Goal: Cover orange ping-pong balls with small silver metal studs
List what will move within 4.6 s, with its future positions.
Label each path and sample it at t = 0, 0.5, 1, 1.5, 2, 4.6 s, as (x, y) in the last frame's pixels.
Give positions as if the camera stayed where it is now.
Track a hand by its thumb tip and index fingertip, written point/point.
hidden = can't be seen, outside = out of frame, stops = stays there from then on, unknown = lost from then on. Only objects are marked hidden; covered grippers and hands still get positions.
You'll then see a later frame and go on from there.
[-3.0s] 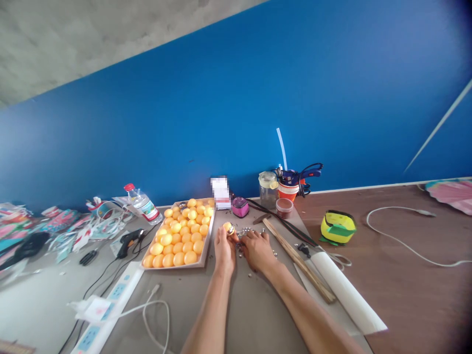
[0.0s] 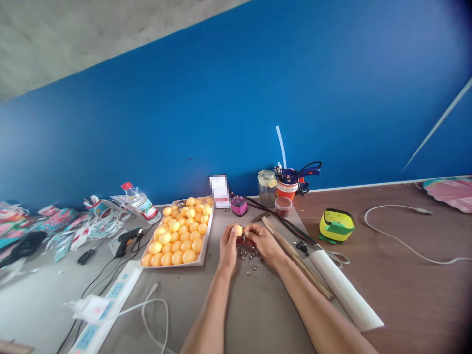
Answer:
left hand: (236, 229)/(239, 227) (232, 227)/(239, 229) (228, 226)/(235, 230) (229, 225)/(236, 225) (234, 229)/(231, 217) (235, 227)/(238, 225)
right hand: (244, 232)/(246, 233) (249, 227)/(248, 231) (248, 240)/(246, 243) (249, 227)/(248, 224) (248, 226)/(248, 224) (243, 230)/(246, 235)

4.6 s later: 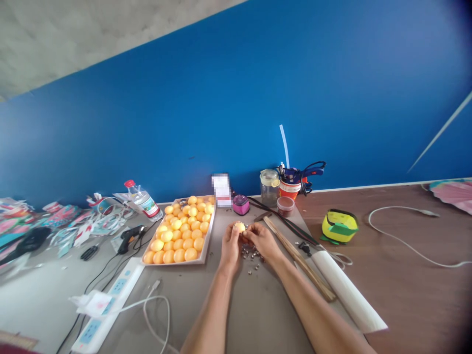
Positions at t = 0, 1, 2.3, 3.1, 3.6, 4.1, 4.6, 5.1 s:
right hand: (244, 229)/(248, 234) (254, 229)/(249, 229) (245, 230)/(246, 233) (244, 232)/(247, 235) (248, 227)/(250, 232) (253, 237)/(251, 239) (255, 230)/(247, 226) (254, 233)/(246, 231)

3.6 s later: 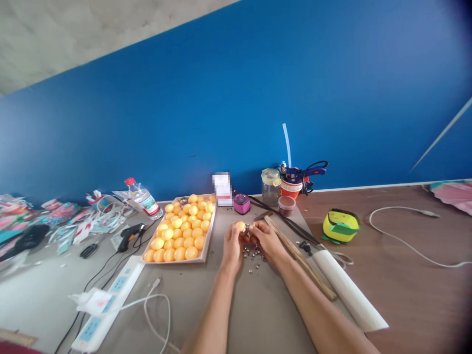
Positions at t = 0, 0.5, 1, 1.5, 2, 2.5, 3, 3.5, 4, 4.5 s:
left hand: (237, 224)/(243, 225) (231, 222)/(238, 225) (230, 222)/(237, 223) (235, 224)/(235, 219) (244, 229)/(242, 225) (253, 233)/(251, 228) (250, 230)/(248, 231) (236, 225)/(240, 224) (240, 227)/(238, 218) (246, 229)/(241, 218)
right hand: (250, 225)/(252, 230) (254, 236)/(252, 238) (256, 228)/(249, 225) (255, 232)/(248, 230) (253, 223)/(252, 222) (253, 224)/(253, 222) (250, 225)/(250, 225) (250, 224)/(252, 229) (247, 228)/(248, 230) (247, 228)/(249, 231)

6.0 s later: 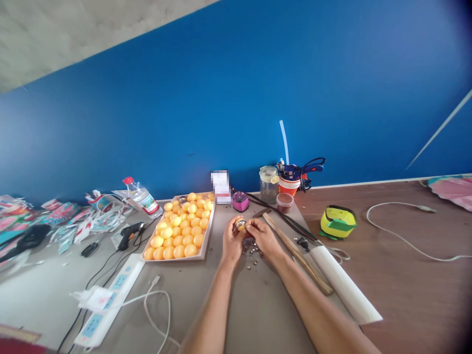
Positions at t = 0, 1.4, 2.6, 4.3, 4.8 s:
left hand: (247, 228)/(241, 217) (247, 231)/(242, 220) (243, 225)/(237, 218) (238, 223)/(233, 218) (238, 223)/(233, 219)
right hand: (246, 225)/(247, 228) (247, 228)/(247, 229) (255, 233)/(252, 234) unknown

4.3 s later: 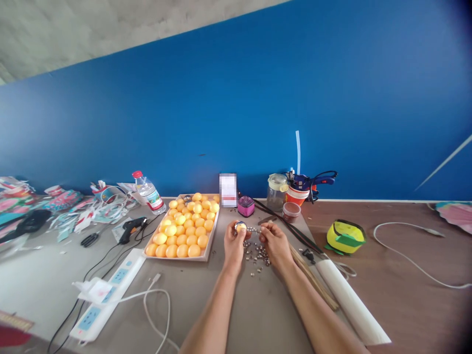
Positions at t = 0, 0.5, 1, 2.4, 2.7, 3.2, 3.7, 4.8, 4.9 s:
orange ping-pong ball with silver studs: (240, 228) (242, 227) (242, 228) (241, 234) (238, 230) (241, 229) (239, 240) stops
left hand: (245, 226)/(239, 221) (245, 227)/(240, 222) (244, 228)/(241, 222) (243, 235)/(237, 227) (241, 230)/(236, 223) (246, 229)/(242, 223) (244, 243)/(241, 231) stops

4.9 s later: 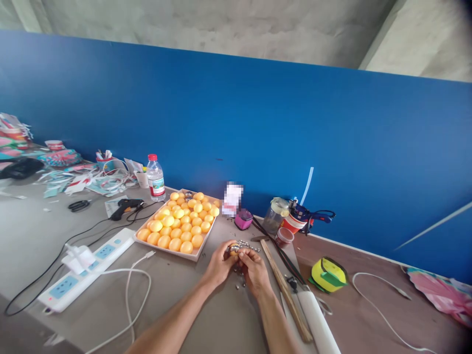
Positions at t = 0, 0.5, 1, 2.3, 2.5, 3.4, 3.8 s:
right hand: (240, 253)/(240, 253) (240, 253)/(241, 255) (239, 255)/(240, 257) (238, 254)/(242, 258) (240, 252)/(243, 256) (245, 260)/(241, 259) (243, 260)/(238, 263)

